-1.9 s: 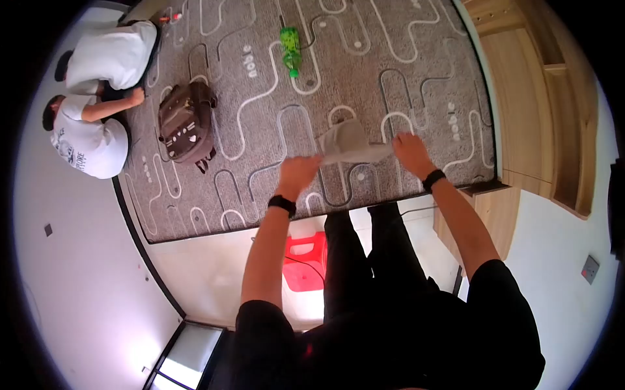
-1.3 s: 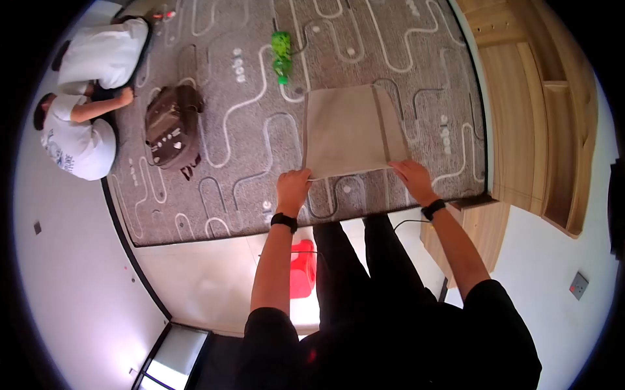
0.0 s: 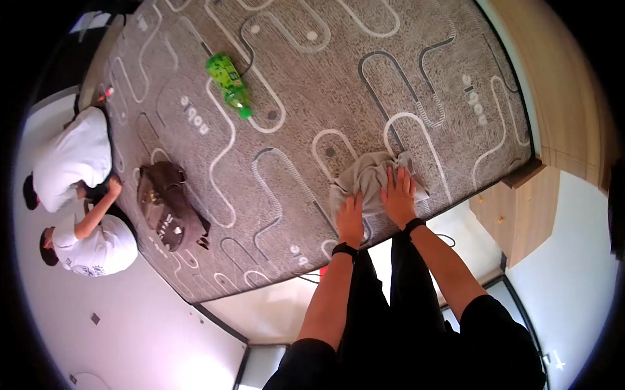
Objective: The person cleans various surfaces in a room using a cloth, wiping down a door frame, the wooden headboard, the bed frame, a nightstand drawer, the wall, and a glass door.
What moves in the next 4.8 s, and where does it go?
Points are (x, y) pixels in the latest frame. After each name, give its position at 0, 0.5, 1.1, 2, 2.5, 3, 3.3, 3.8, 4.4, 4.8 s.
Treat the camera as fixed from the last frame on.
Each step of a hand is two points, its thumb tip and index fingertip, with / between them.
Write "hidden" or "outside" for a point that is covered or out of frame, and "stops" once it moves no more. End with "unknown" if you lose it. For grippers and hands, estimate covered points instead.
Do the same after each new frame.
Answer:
grey cleaning cloth: (372, 179) (346, 236) (380, 272) (301, 296) (304, 287) (301, 292) (301, 257) (304, 252) stops
left hand: (356, 213)/(361, 195) (328, 253)/(326, 246) (368, 293)/(368, 283) (296, 293)/(288, 280) (310, 309)/(295, 289) (281, 308)/(281, 303) (302, 275)/(300, 272) (316, 371)/(316, 373) outside outside
right hand: (385, 187)/(392, 166) (374, 229)/(371, 214) (393, 275)/(393, 248) (343, 290)/(340, 278) (321, 270)/(315, 266) (342, 281)/(350, 284) (321, 262)/(321, 249) (333, 360)/(332, 358) outside outside

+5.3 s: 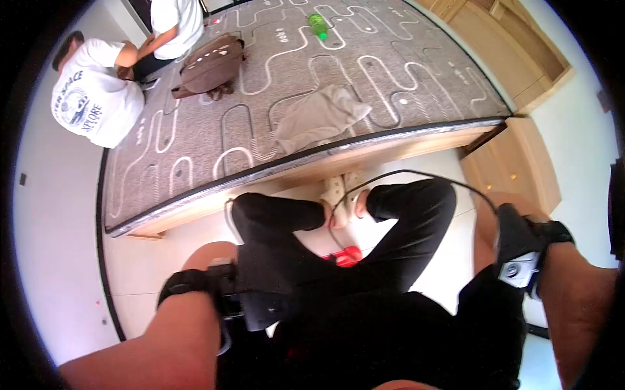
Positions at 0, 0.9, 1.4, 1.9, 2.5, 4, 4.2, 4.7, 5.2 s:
grey cleaning cloth: (320, 117) (320, 117) (320, 117) (320, 117) (312, 102) (326, 177) (314, 175) (291, 179) (346, 162)

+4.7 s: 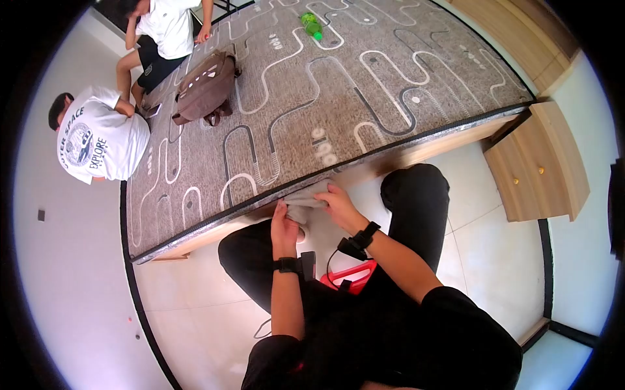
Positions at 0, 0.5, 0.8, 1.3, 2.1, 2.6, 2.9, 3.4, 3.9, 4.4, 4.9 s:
grey cleaning cloth: (306, 199) (363, 175) (390, 186) (393, 187) (485, 176) (544, 218) (536, 199) (541, 177) (540, 171) (517, 157) (502, 140)
left hand: (283, 202)/(284, 196) (333, 183)/(332, 174) (368, 192)/(364, 181) (372, 199)/(375, 179) (476, 175)/(502, 141) (538, 218)/(556, 206) (527, 171)/(538, 172) (536, 148)/(537, 142) (526, 139)/(531, 135) (514, 128)/(518, 123) (503, 125)/(505, 128)
right hand: (316, 191)/(317, 188) (377, 175)/(376, 163) (401, 185)/(398, 175) (397, 204)/(405, 181) unknown

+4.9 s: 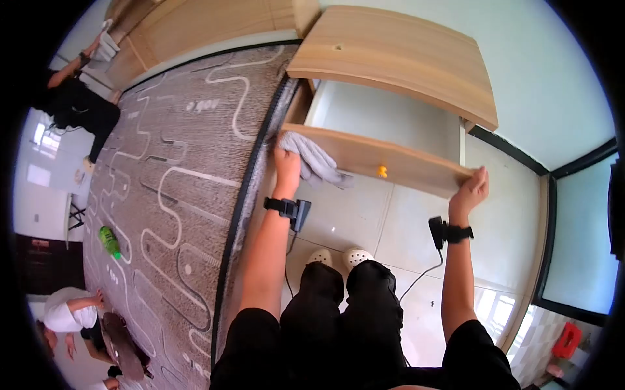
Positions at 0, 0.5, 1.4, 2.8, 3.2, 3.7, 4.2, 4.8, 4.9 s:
grey cleaning cloth: (313, 160) (260, 257) outside outside outside outside outside outside outside
wooden drawer with yellow knob: (383, 144) (360, 230) outside outside outside outside stops
left hand: (295, 142)/(301, 140) (233, 221)/(231, 198) outside outside outside outside outside outside outside
right hand: (486, 171)/(472, 180) (518, 272)/(507, 256) outside outside outside outside outside outside outside

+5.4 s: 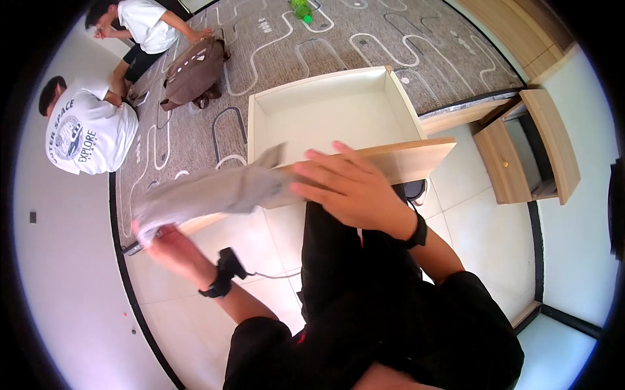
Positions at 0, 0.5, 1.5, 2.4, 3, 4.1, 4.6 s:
grey cleaning cloth: (215, 193) (215, 164) hidden (502, 118) (497, 114) (508, 163) (532, 196)
wooden drawer with yellow knob: (337, 133) (339, 141) (471, 175) (537, 177) (528, 163) (534, 158) (532, 155)
left hand: (134, 233)/(127, 219) (229, 166)/(225, 152) (325, 140)/(349, 134) (497, 103)/(499, 110) (492, 101)/(493, 111) (521, 144)/(517, 140) (557, 191)/(562, 178)
right hand: (333, 190)/(313, 179) (453, 166)/(458, 150) (555, 195)/(536, 200) (554, 245)/(549, 240) (544, 229)/(536, 226) (545, 196)/(549, 197) (523, 202)/(534, 188)

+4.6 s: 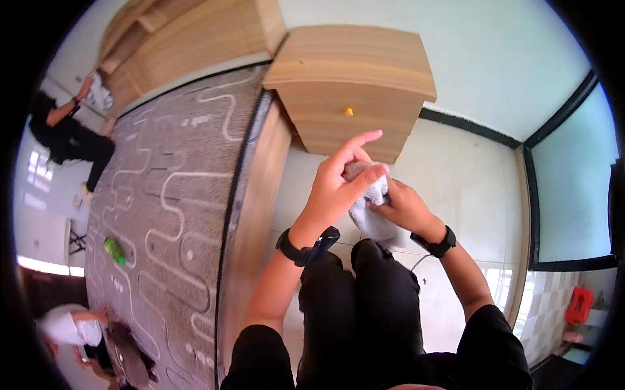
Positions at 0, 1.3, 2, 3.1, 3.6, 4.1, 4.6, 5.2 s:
grey cleaning cloth: (371, 203) (305, 361) (315, 324) (243, 379) outside outside (255, 375) (233, 351)
left hand: (382, 170)/(373, 133) (325, 360)/(306, 340) (303, 320)/(282, 301) (234, 380)/(230, 372) outside outside outside/(252, 388) (224, 369)/(226, 365)
right hand: (380, 200)/(375, 167) (320, 369)/(309, 344) (329, 324)/(326, 309) (245, 381)/(224, 381) (243, 378)/(226, 378) (243, 332)/(222, 322) (234, 328)/(215, 327) (238, 321)/(223, 320)

